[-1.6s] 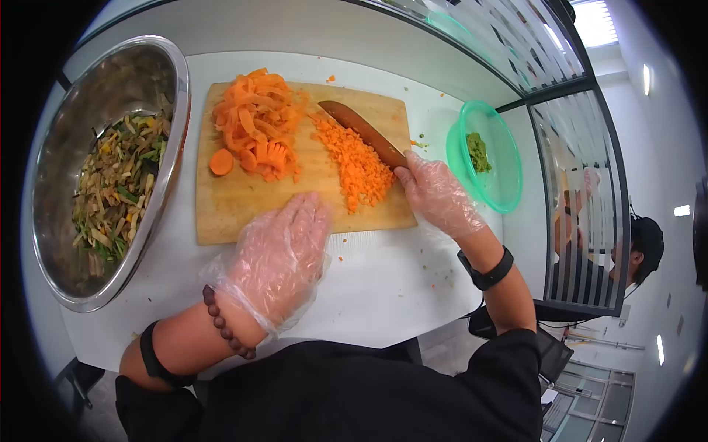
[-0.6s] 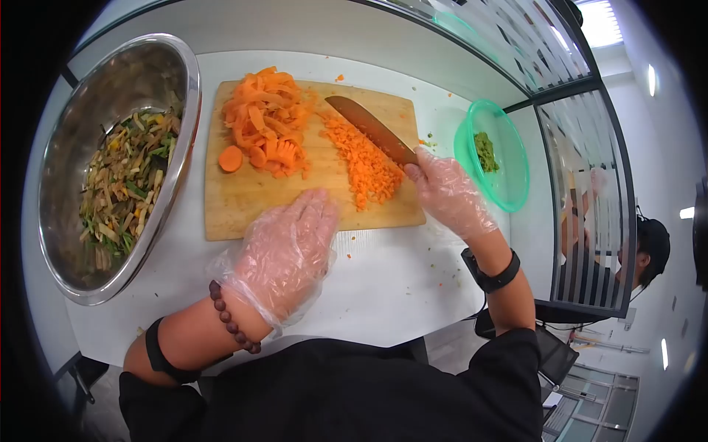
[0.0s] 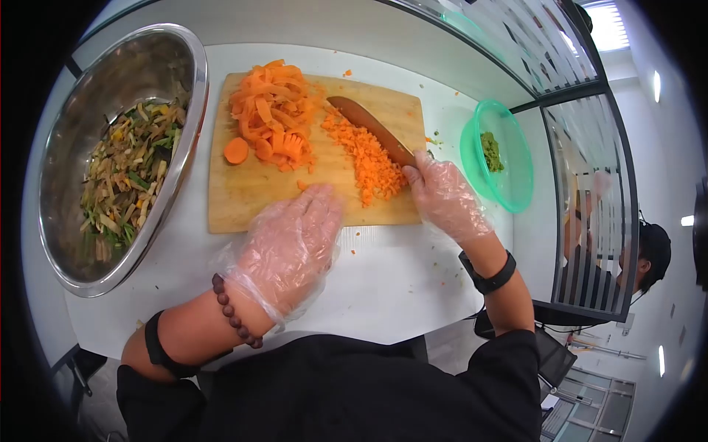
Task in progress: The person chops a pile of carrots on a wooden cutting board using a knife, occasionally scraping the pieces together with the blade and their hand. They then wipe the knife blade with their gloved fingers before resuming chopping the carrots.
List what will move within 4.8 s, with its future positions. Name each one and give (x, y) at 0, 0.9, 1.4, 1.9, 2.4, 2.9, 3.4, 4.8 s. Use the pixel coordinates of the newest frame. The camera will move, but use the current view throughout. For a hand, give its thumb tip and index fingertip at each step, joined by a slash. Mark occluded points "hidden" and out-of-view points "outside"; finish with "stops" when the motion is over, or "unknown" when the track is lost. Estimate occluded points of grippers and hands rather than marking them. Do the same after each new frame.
kitchen knife with green handle: (382, 135) (382, 145) (386, 146) (379, 143) (383, 138) (418, 124) (390, 136) (375, 145)
left hand: (322, 245)/(336, 199) (312, 243)/(318, 197) stops
right hand: (413, 170)/(422, 172) (410, 180)/(420, 178) (411, 178)/(422, 176) (406, 178)/(418, 180) (414, 174)/(427, 177) (447, 158)/(453, 158) (418, 177)/(426, 178) (404, 185)/(414, 190)

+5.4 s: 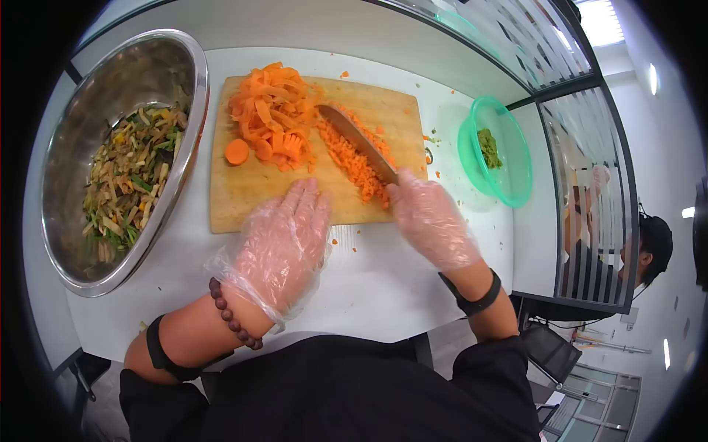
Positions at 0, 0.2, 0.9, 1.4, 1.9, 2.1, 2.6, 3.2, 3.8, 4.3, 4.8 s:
kitchen knife with green handle: (367, 149) (373, 148) (374, 158) (363, 187) (373, 167) (377, 158) (398, 144) (380, 145) (382, 143) (375, 146) (382, 148)
pile of diced carrot: (356, 157) (356, 157) (356, 157) (356, 157) (372, 138) (373, 133) (366, 152) stops
right hand: (392, 186)/(404, 189) (394, 189)/(406, 192) (401, 195)/(410, 197) (398, 227)/(406, 226) (403, 205)/(414, 205) (403, 195)/(415, 196) (420, 186)/(431, 191) (406, 180)/(417, 184) (410, 182)/(422, 184) (404, 185)/(416, 187) (411, 184)/(423, 184)

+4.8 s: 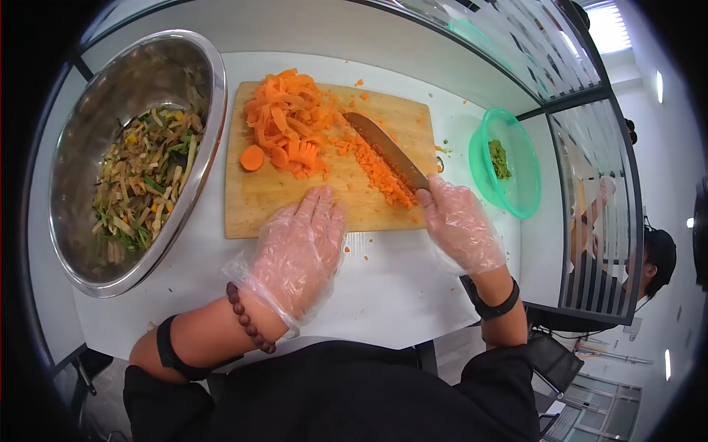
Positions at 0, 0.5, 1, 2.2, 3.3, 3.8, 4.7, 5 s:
kitchen knife with green handle: (396, 158) (401, 151) (401, 145) (402, 134) (402, 127) (400, 128) (402, 137) (435, 124)
right hand: (424, 194)/(435, 195) (426, 186)/(434, 189) (421, 179)/(429, 181) (420, 165)/(430, 167) (421, 159)/(429, 162) (420, 161)/(429, 159) (424, 168)/(435, 170) (442, 167)/(442, 166)

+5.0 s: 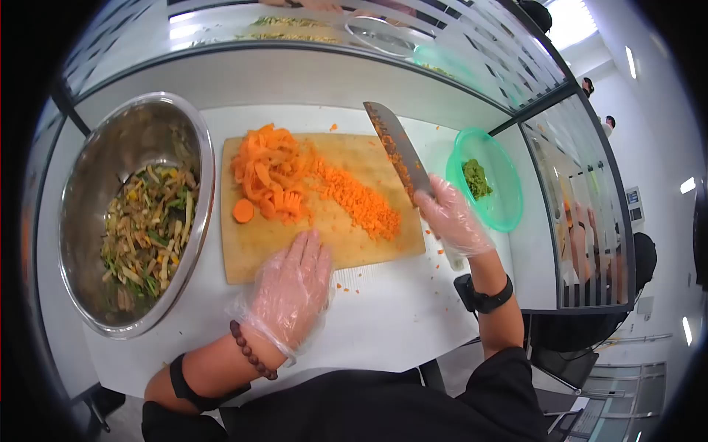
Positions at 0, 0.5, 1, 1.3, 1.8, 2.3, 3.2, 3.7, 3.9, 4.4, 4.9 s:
kitchen knife with green handle: (405, 158) (407, 199) (412, 212) (419, 230) (444, 218) (406, 235) (429, 186) (405, 196) (409, 202) (412, 216) (459, 179)
left hand: (318, 287)/(321, 247) (358, 275)/(402, 230) (368, 226)/(417, 208) (343, 210)/(388, 182) (343, 192)/(371, 159) (336, 160)/(369, 171) (366, 242)/(370, 237) (390, 271)/(428, 220) (393, 259)/(436, 217) (352, 223)/(381, 178) (365, 194)/(349, 160)
right hand: (416, 198)/(417, 196) (419, 249)/(394, 216) (434, 262)/(404, 224) (452, 274)/(416, 245) (483, 265)/(449, 237) (438, 290)/(420, 263) (444, 237)/(441, 202) (448, 244)/(448, 218) (459, 251)/(459, 232) (462, 248)/(467, 231) (491, 225)/(499, 211)

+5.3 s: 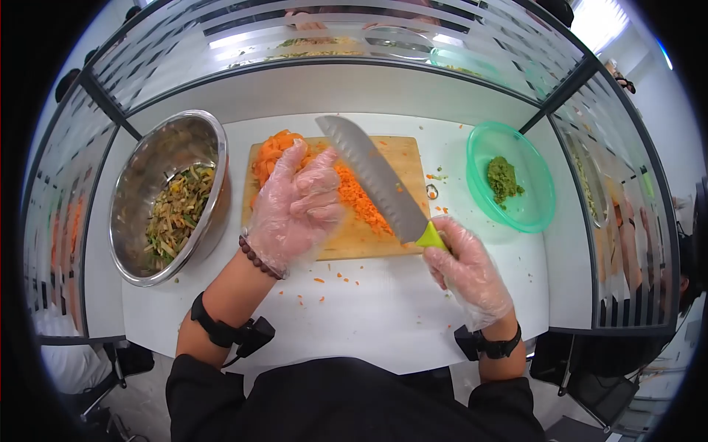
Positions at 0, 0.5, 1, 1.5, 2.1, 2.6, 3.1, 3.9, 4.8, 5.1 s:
kitchen knife with green handle: (385, 188) (408, 188) (383, 237) (345, 244) (353, 221) (364, 241) (382, 248) (410, 247) (383, 210) (380, 210)
left hand: (300, 147)/(339, 145) (266, 164)/(319, 160) (282, 261)/(294, 244) (276, 260)/(289, 241) (274, 259)/(286, 244) (274, 257)/(281, 247) (268, 243)/(271, 242) stops
right hand: (425, 252)/(418, 234) (434, 244)/(433, 226) (408, 290)/(410, 269) (360, 294)/(366, 265) (358, 272)/(370, 243) (375, 301)/(381, 272) (395, 299)/(400, 270) (444, 271)/(440, 257) (423, 215)/(428, 210) (420, 212)/(424, 209)

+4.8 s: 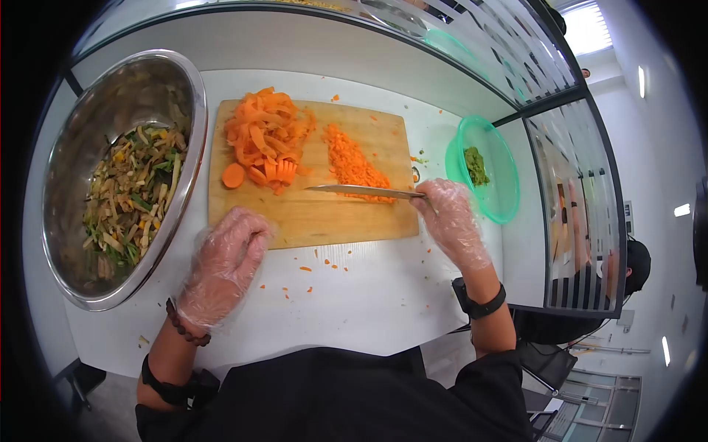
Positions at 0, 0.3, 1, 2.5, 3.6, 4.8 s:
kitchen knife with green handle: (374, 191) (368, 191) (381, 179) (368, 226) (371, 204) (373, 192)
left hand: (259, 236)/(262, 235) (258, 236)/(262, 234) (270, 265)/(273, 250) (310, 227)/(313, 223) (310, 202)/(308, 200) (313, 193)/(309, 192)
right hand: (416, 201)/(424, 197) (410, 197)/(417, 195) (418, 199)/(423, 195) (394, 233)/(401, 230) (401, 200)/(399, 194) (395, 180)/(404, 188)

